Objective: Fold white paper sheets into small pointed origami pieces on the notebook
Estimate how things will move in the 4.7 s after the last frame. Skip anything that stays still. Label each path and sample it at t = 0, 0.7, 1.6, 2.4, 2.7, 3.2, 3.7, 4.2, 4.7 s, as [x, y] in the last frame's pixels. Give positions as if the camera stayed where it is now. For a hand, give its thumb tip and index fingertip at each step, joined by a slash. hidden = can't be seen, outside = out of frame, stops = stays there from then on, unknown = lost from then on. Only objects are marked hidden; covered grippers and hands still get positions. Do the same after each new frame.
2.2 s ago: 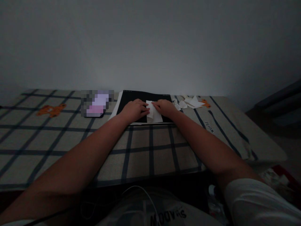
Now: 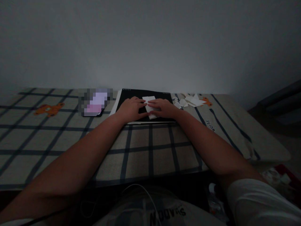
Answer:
right hand: [150, 113]/[146, 106] [150, 115]/[146, 106] [152, 112]/[146, 106] [151, 113]/[146, 106] [151, 113]/[146, 106] [152, 107]/[149, 107] [151, 106]/[150, 107] [153, 110]/[150, 108] [155, 115]/[150, 108]

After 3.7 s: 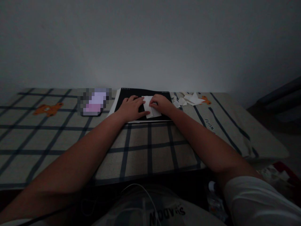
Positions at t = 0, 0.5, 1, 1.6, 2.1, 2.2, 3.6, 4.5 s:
right hand: [150, 105]/[149, 106] [152, 110]/[149, 107] [154, 114]/[149, 107] [153, 118]/[149, 107] [152, 110]/[150, 107] [151, 108]/[150, 107] [151, 104]/[149, 99] [152, 114]/[149, 103]

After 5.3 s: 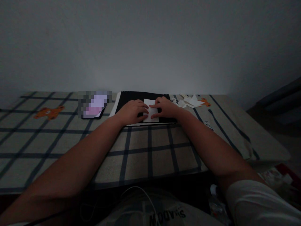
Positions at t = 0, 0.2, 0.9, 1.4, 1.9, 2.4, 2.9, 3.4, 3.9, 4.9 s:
white folded paper sheet: [150, 110] [150, 111] [153, 105] [148, 100] [150, 104] [149, 104] [147, 104] [146, 104] [148, 106] [149, 107]
left hand: [147, 117]/[149, 114] [148, 120]/[150, 114] [145, 108]/[146, 108] [134, 94]/[136, 92] [143, 106]/[143, 105] [145, 110]/[145, 107] [145, 110]/[144, 104] [145, 110]/[144, 104] [145, 110]/[142, 106] [145, 111]/[147, 104]
right hand: [151, 118]/[149, 107] [152, 114]/[151, 107] [158, 97]/[154, 106] [155, 101]/[155, 100] [156, 105]/[157, 105] [156, 107]/[155, 104] [155, 110]/[151, 110] [151, 112]/[148, 110] [154, 108]/[155, 107] [154, 110]/[154, 110]

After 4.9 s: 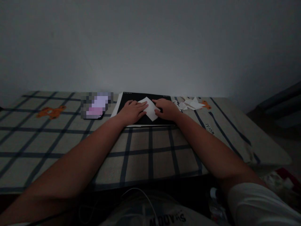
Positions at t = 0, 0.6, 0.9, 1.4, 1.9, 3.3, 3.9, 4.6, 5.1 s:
white folded paper sheet: [150, 109] [149, 108] [149, 109] [148, 110] [148, 111] [149, 111] [149, 113] [150, 115] [151, 115]
left hand: [146, 112]/[148, 105] [146, 111]/[145, 105] [142, 109]/[145, 102] [140, 107]/[143, 99] [142, 107]/[143, 107] [144, 113]/[145, 109] [142, 110]/[145, 107] [146, 112]/[149, 109] [145, 112]/[147, 110]
right hand: [155, 112]/[155, 112] [156, 107]/[157, 108] [156, 107]/[157, 107] [157, 109]/[156, 107] [159, 108]/[157, 108] [155, 116]/[153, 110] [152, 116]/[154, 113] [150, 115]/[146, 107] [151, 116]/[148, 108]

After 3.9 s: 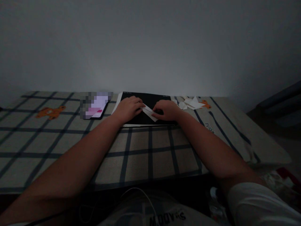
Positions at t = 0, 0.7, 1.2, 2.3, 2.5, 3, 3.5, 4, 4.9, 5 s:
left hand: [142, 109]/[144, 107] [145, 112]/[148, 109] [145, 112]/[147, 110] [145, 113]/[148, 112] [145, 114]/[147, 112] [145, 114]/[148, 112] [145, 114]/[148, 110] stops
right hand: [152, 115]/[153, 113] [150, 114]/[146, 107] stops

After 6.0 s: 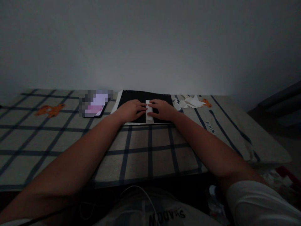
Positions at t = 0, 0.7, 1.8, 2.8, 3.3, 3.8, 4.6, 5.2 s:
left hand: [145, 112]/[147, 112] [144, 115]/[147, 114] [142, 114]/[148, 113] [146, 113]/[149, 112] [148, 116]/[149, 111] [150, 118]/[149, 111] stops
right hand: [148, 115]/[146, 107] [150, 115]/[148, 106] [150, 114]/[147, 107] [149, 113]/[146, 104] [149, 118]/[146, 105] [150, 122]/[146, 105] [149, 121]/[145, 105] [151, 118]/[145, 105]

